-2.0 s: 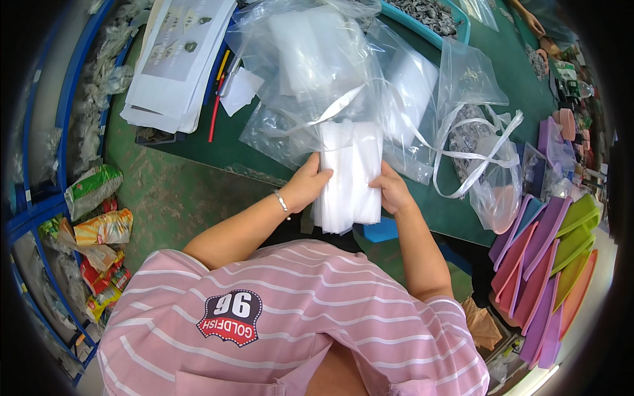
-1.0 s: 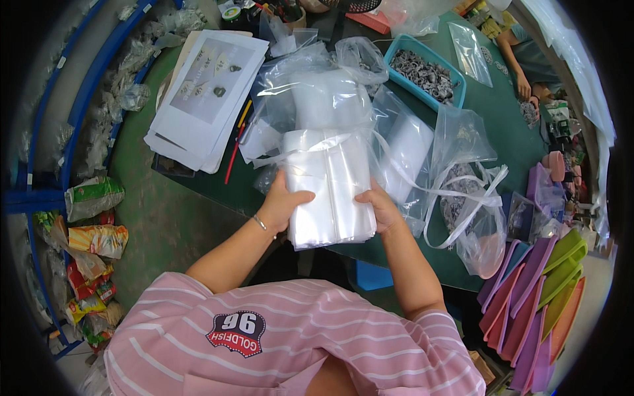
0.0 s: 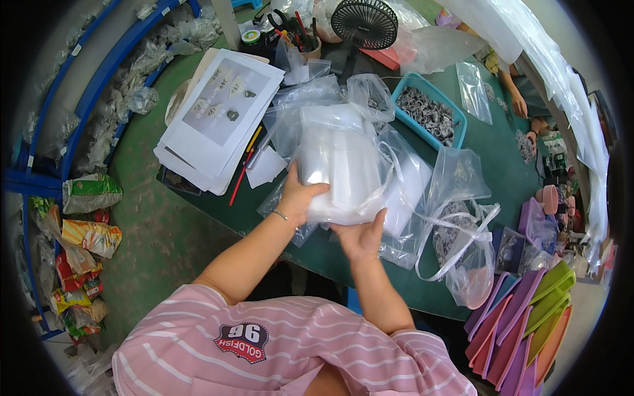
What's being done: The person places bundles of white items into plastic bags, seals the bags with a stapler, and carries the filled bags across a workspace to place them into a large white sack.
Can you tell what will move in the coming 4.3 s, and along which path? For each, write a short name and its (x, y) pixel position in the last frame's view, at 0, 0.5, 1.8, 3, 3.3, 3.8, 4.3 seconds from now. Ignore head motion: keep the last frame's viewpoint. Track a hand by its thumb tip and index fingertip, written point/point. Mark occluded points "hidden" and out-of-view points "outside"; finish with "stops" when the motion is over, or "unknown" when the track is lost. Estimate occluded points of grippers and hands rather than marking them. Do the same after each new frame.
bundle of small white plastic pouches: (342, 173) (347, 178) (337, 190) (332, 181) (332, 185) (322, 195) (328, 197)
large clear plastic bag with white contents: (337, 148) (340, 153) (327, 188) (330, 182) (332, 189) (320, 189) (322, 185)
left hand: (328, 188)/(307, 160) (326, 151)/(325, 129) (299, 262)/(310, 259) (294, 229)/(297, 239) (282, 244)/(284, 253) (277, 246)/(276, 240) (280, 246)/(276, 243)
right hand: (384, 208)/(357, 187) (349, 203)/(359, 193) (354, 245)/(349, 224) (404, 208)/(405, 207) (396, 238)/(400, 226) (381, 231)/(385, 228) (364, 239)/(375, 227)

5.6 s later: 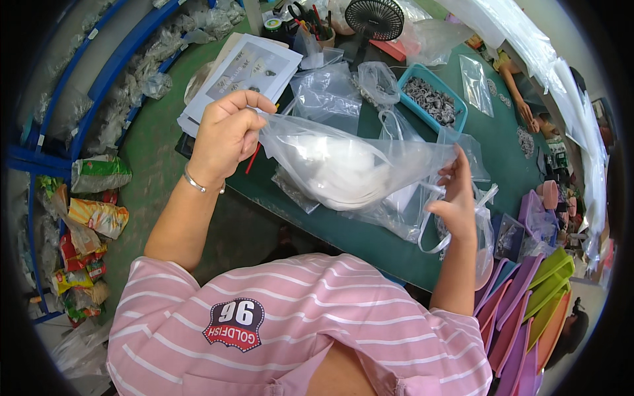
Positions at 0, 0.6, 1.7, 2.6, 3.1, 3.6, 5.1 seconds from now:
large clear plastic bag with white contents: (347, 163) (348, 159) (345, 167) (344, 162) (341, 152) (349, 145) (330, 138)
black stapler: hidden hidden hidden hidden (277, 4) (277, 4) (326, 49)
left hand: (258, 117)/(270, 110) (292, 175)/(291, 106) (262, 140)/(251, 138) (260, 122)/(251, 126) (311, 108)/(314, 108) (346, 122)/(353, 126) (333, 133)/(340, 138)
right hand: (428, 199)/(443, 153) (437, 157)/(431, 159) (432, 156)/(432, 154) (423, 158)/(429, 151) (389, 64)/(398, 61) (295, 4)/(291, 3) (356, 59)/(361, 53)

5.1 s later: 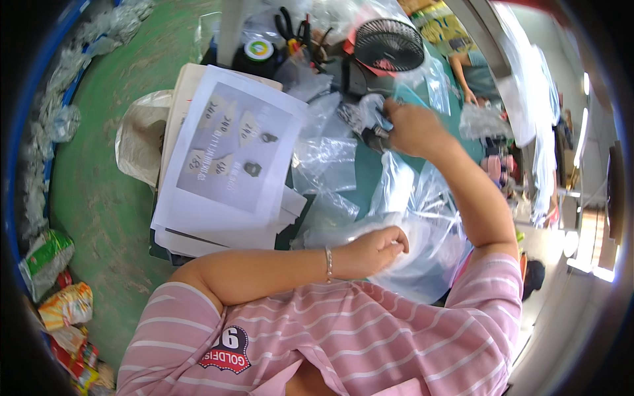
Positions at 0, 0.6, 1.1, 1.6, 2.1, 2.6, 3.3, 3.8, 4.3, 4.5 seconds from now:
bundle of small white plastic pouches: hidden (380, 237) (374, 221) (381, 192) (348, 199) (343, 200) (333, 200) (336, 202) (347, 199) (351, 199)
large clear plastic bag with white contents: (396, 252) (411, 256) (417, 243) (408, 218) (352, 211) (343, 213) (331, 215) (330, 214) (356, 215) (364, 216)
black stapler: (374, 131) (415, 222) hidden hidden hidden hidden hidden hidden hidden hidden
left hand: (401, 250)/(407, 253) (372, 229)/(378, 226) (404, 168)/(406, 178) (356, 203)/(364, 214) (316, 266)/(312, 261) (296, 263)/(293, 268) (277, 255)/(274, 255) (333, 264)/(331, 263) (351, 244)/(353, 242) (360, 243)/(361, 241)
right hand: (390, 130)/(391, 116) (446, 245)/(424, 208) (470, 203)/(462, 204) (438, 220)/(434, 221) (391, 240)/(389, 241) (386, 245)/(387, 246) (357, 263)/(353, 256) (353, 267)/(349, 268) (367, 202)/(370, 192) (362, 196)/(367, 188)

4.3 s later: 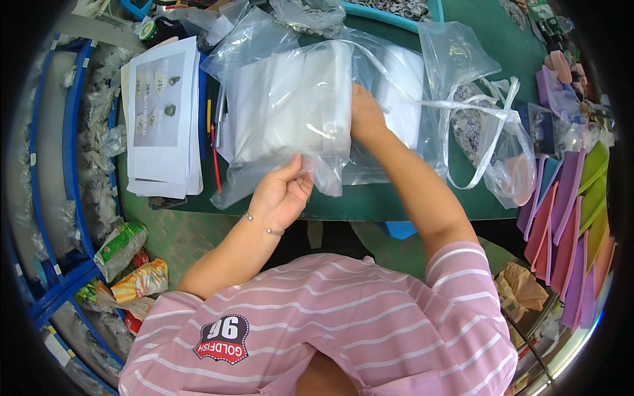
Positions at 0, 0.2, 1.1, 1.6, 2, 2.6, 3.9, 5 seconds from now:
bundle of small white plastic pouches: (293, 104) (292, 101) (298, 109) (301, 110) (300, 110) (300, 113) stops
large clear plastic bag with white contents: (290, 117) (290, 114) (297, 129) (300, 131) (300, 131) (301, 135) (299, 142) (300, 145)
black stapler: hidden hidden (359, 198) (382, 233) (395, 183) stops
left hand: (295, 157)/(300, 155) (297, 153)/(301, 150) (333, 192)/(330, 187) (353, 190)/(353, 189) (349, 185)/(352, 188) (340, 197)/(348, 190) (278, 225)/(277, 202) (250, 217)/(262, 209)
right hand: (346, 103)/(346, 90) (339, 98)/(343, 87) (352, 214)/(358, 190) (371, 239)/(381, 221) (386, 192)/(411, 174) (362, 216)/(371, 218) (356, 229)/(362, 216) (363, 220)/(352, 205)

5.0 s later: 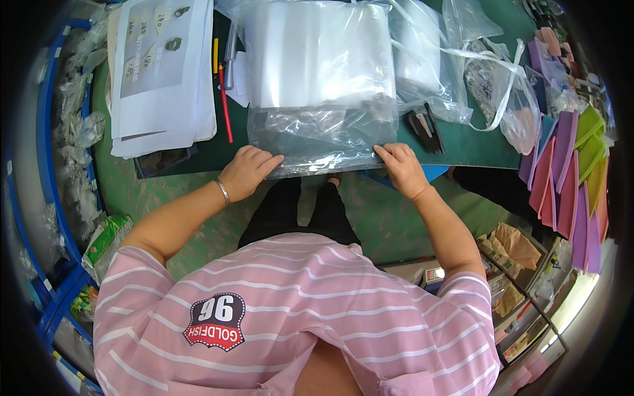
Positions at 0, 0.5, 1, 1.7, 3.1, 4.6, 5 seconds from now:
black stapler: (424, 129) (424, 129) (424, 129) (420, 123) (385, 180) (373, 196) (342, 181)
left hand: (263, 172)/(278, 159) (254, 156)/(252, 157) (248, 147)/(243, 149) (356, 141)/(353, 142) (376, 151)/(376, 156) (333, 145)/(331, 144) (329, 145)/(330, 154)
right hand: (388, 166)/(379, 148) (391, 145)/(395, 147) (376, 139)/(382, 144) (405, 133)/(432, 121) (392, 165)/(374, 166) (379, 180)/(363, 180) (348, 159)/(333, 167)

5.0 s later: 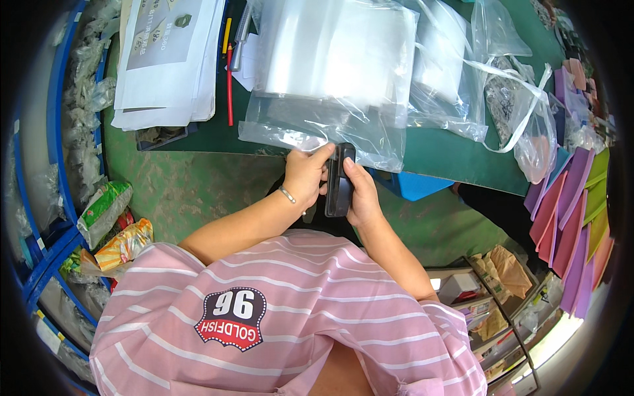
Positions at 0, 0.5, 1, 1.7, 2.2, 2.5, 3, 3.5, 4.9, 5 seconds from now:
bundle of small white plastic pouches: (335, 53) (335, 53) (335, 53) (335, 53) (335, 53) (335, 53) (334, 45) (325, 43) (323, 50) (322, 48)
large clear plastic bag with white contents: (331, 79) (331, 81) (328, 75) (322, 71) (329, 74) (332, 74) (327, 65) (328, 67) (324, 70) (323, 68)
black stapler: (340, 180) (336, 184) (288, 180) (275, 170) (428, 177) (427, 136) stops
left hand: (331, 141)/(331, 151) (341, 150)/(337, 153) (258, 133)/(258, 135) (271, 137)/(271, 138) (276, 144)/(277, 142) (275, 145)/(275, 144) (328, 87)/(316, 57) (329, 66)/(322, 58) (351, 63)/(344, 63) (350, 65)/(346, 65)
right hand: (348, 159)/(332, 165) (345, 160)/(330, 167) (284, 165)/(279, 166) (271, 150)/(264, 163) (410, 180)/(423, 166) (432, 145)/(449, 128) (346, 54)/(371, 25) (340, 63)/(347, 46) (365, 58)/(362, 51) (363, 55)/(359, 45)

